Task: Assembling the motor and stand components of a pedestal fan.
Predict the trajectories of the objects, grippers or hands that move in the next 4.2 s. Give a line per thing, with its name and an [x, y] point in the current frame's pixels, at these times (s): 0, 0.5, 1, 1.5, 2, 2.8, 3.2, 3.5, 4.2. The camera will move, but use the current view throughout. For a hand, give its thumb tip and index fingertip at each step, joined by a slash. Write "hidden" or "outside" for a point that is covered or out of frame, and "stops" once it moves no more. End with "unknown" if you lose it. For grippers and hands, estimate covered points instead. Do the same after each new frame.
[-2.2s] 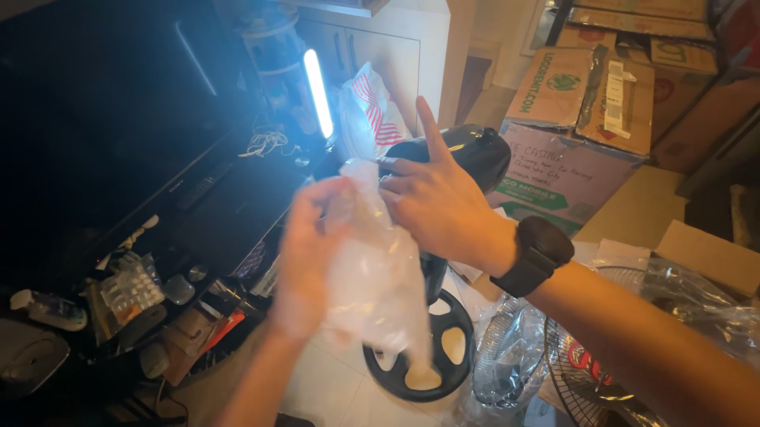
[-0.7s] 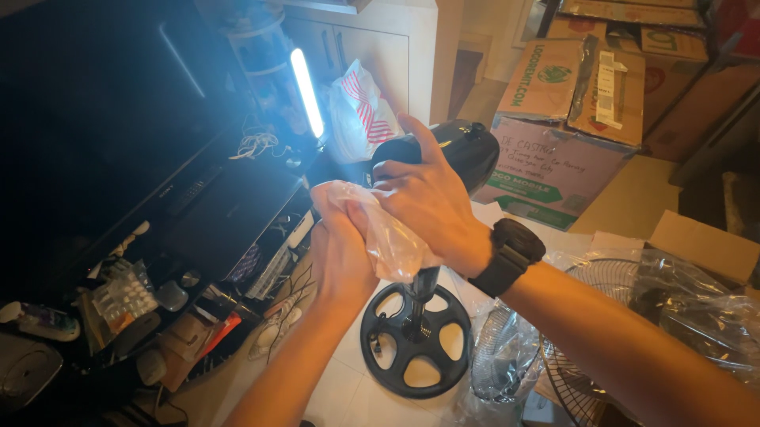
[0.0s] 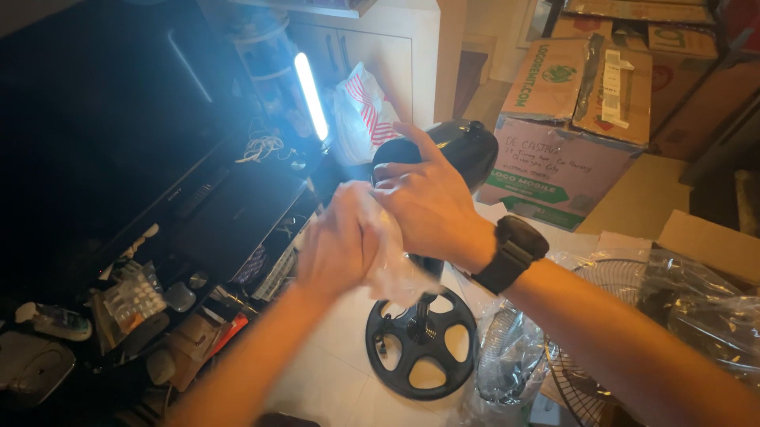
translucent plastic bag: [392, 255] [386, 232] [383, 212] [380, 229] [380, 244] [376, 259] [369, 239] [377, 262] [389, 241]
left hand: [380, 218]/[356, 181] [379, 210]/[373, 188] [362, 184]/[343, 189] [365, 199]/[336, 185] [358, 214]/[348, 175] [374, 237]/[355, 191] [371, 231]/[354, 184] [370, 230]/[347, 192] [371, 202]/[359, 192]
right hand: [386, 214]/[383, 200] [379, 208]/[372, 188] [370, 217]/[372, 202] [381, 207]/[370, 188] [399, 208]/[387, 195] [391, 215]/[387, 207] [390, 211]/[386, 197] [388, 214]/[380, 195] [392, 234]/[367, 197]

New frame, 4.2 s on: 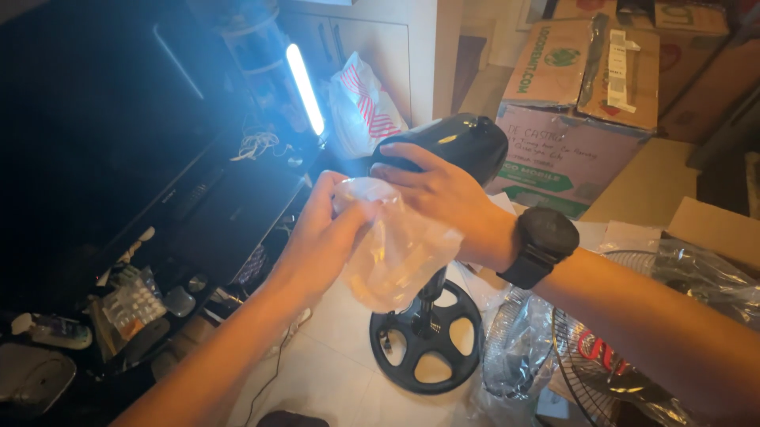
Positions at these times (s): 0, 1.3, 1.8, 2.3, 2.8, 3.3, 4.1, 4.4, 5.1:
translucent plastic bag: [394, 246] [421, 248] [422, 246] [393, 270] [424, 256] [424, 264] [381, 273] [388, 267] [357, 234]
left hand: [374, 205]/[362, 193] [409, 219]/[389, 203] [407, 214]/[387, 207] [386, 243]/[369, 202] [420, 222]/[381, 200] [428, 218]/[383, 210] [377, 249]/[361, 202] [379, 257]/[376, 228] [343, 191]/[362, 204]
right hand: [397, 238]/[370, 199] [406, 241]/[381, 199] [405, 239]/[382, 199] [410, 243]/[391, 211] [400, 222]/[390, 201] [401, 244]/[399, 210] [401, 228]/[385, 212] [388, 233]/[376, 210] [380, 236]/[375, 202]

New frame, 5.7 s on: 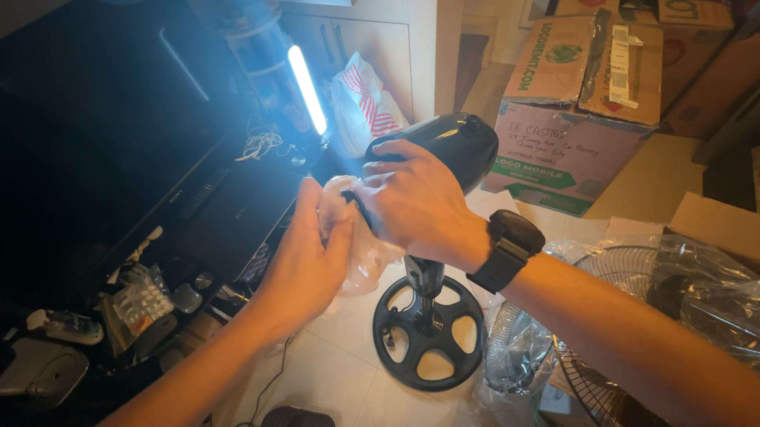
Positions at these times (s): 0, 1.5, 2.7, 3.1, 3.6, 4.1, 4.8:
translucent plastic bag: [359, 243] [347, 237] [335, 236] [327, 227] [319, 231] [318, 223] [334, 225]
black fan knob with bolt: [350, 198] [333, 212] [310, 214] [295, 201] [304, 184] [306, 178] [320, 179]
black fan motor head on stand: [442, 149] [466, 163] [460, 153] [442, 160] [447, 171] [443, 180] [470, 173]
left hand: [347, 211]/[339, 207] [311, 224]/[315, 195] [309, 229]/[306, 203] [296, 211]/[288, 199] [287, 196]/[295, 177] [298, 185]/[300, 169] [308, 165]/[309, 183]
right hand: [371, 215]/[356, 187] [393, 224]/[359, 189] [377, 213]/[373, 197] [376, 225]/[356, 198] [370, 217]/[356, 183] [372, 221]/[360, 179] [359, 192]/[371, 184]

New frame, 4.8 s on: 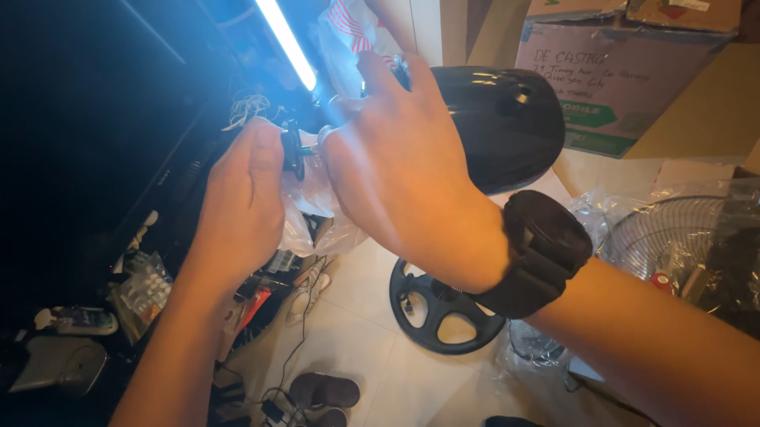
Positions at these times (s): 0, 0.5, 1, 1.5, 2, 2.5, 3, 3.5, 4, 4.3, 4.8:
translucent plastic bag: [311, 208] [304, 211] [310, 215] [309, 217] [311, 216] [375, 234] [343, 296] [373, 287] [372, 288] [356, 275] [308, 236]
black fan knob with bolt: [291, 149] [292, 158] [289, 167] [295, 164] [291, 164] [333, 210] [332, 221] [343, 233] [341, 224] [323, 205] [292, 176]
black fan motor head on stand: [481, 128] [483, 120] [493, 117] [493, 118] [494, 111] [474, 74] [472, 85] [457, 91] [479, 98] [495, 82] [519, 95]
left hand: [270, 133]/[281, 155] [273, 138]/[283, 163] [262, 127]/[280, 170] [275, 143]/[298, 176] [268, 143]/[291, 169] [375, 250]/[343, 193] [365, 235]/[360, 229] [396, 258]/[363, 239] [384, 249]/[373, 229] [357, 239]/[324, 181] [296, 197]/[276, 157]
right hand: [335, 166]/[349, 153] [337, 165]/[359, 156] [340, 166]/[358, 155] [342, 169]/[358, 163] [342, 173]/[351, 166] [366, 216]/[369, 188] [374, 243]/[373, 199] [374, 241]/[354, 193] [382, 215]/[387, 197] [372, 228]/[375, 178] [358, 187]/[369, 171]

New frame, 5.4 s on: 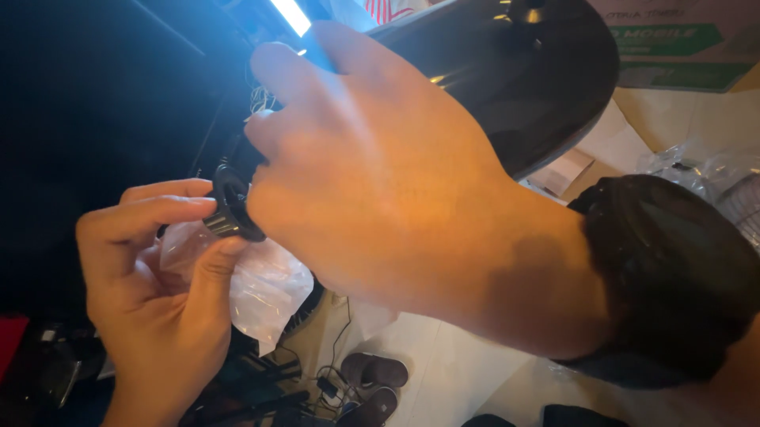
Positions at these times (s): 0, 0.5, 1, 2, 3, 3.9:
translucent plastic bag: [261, 279] [262, 251] [270, 249] [271, 257] [261, 280] [314, 266]
black fan knob with bolt: [232, 205] [219, 182] [220, 188] [222, 193] [201, 215] [247, 249]
black fan motor head on stand: [511, 77] [564, 50] [568, 54] [545, 68] [576, 64] [528, 18]
left hand: [245, 238]/[181, 204] [212, 216]/[164, 191] [222, 221]/[174, 196] [194, 194]/[198, 176] [207, 247]/[154, 222] [265, 276]/[208, 280]
right hand: [323, 209]/[326, 191] [321, 231]/[292, 172] [332, 269]/[301, 198] [322, 279]/[301, 201] [318, 287]/[306, 217] [370, 282]/[308, 204]

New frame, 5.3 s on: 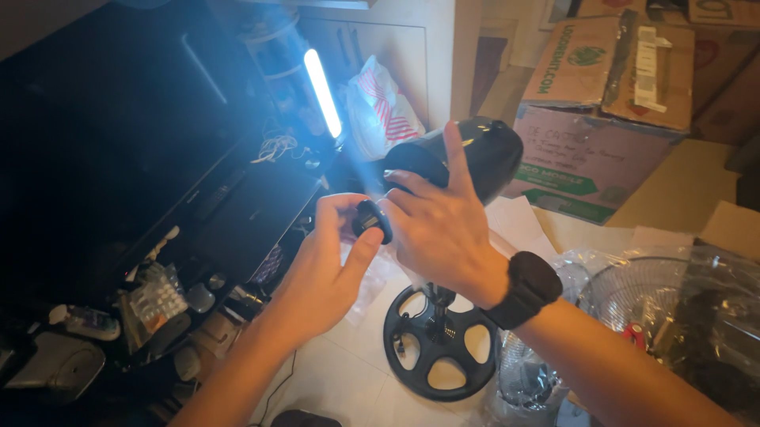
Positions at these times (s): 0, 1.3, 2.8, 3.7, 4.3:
translucent plastic bag: [380, 267] [412, 264] [412, 264] [401, 270] [393, 242]
black fan knob with bolt: [370, 222] hidden hidden [349, 223] [349, 223]
black fan motor head on stand: [463, 160] [443, 160] stops
red-handled scissors: [633, 336] [664, 349] [373, 240] [337, 191] [368, 194]
left hand: [376, 238]/[359, 207] [619, 352]/[624, 348] [337, 287]/[341, 246] [369, 237]/[378, 232] [388, 242]/[380, 223]
right hand: [398, 214]/[386, 204] [650, 354]/[670, 349] [456, 234]/[476, 239] [396, 197]/[402, 197] [421, 230]/[410, 241]

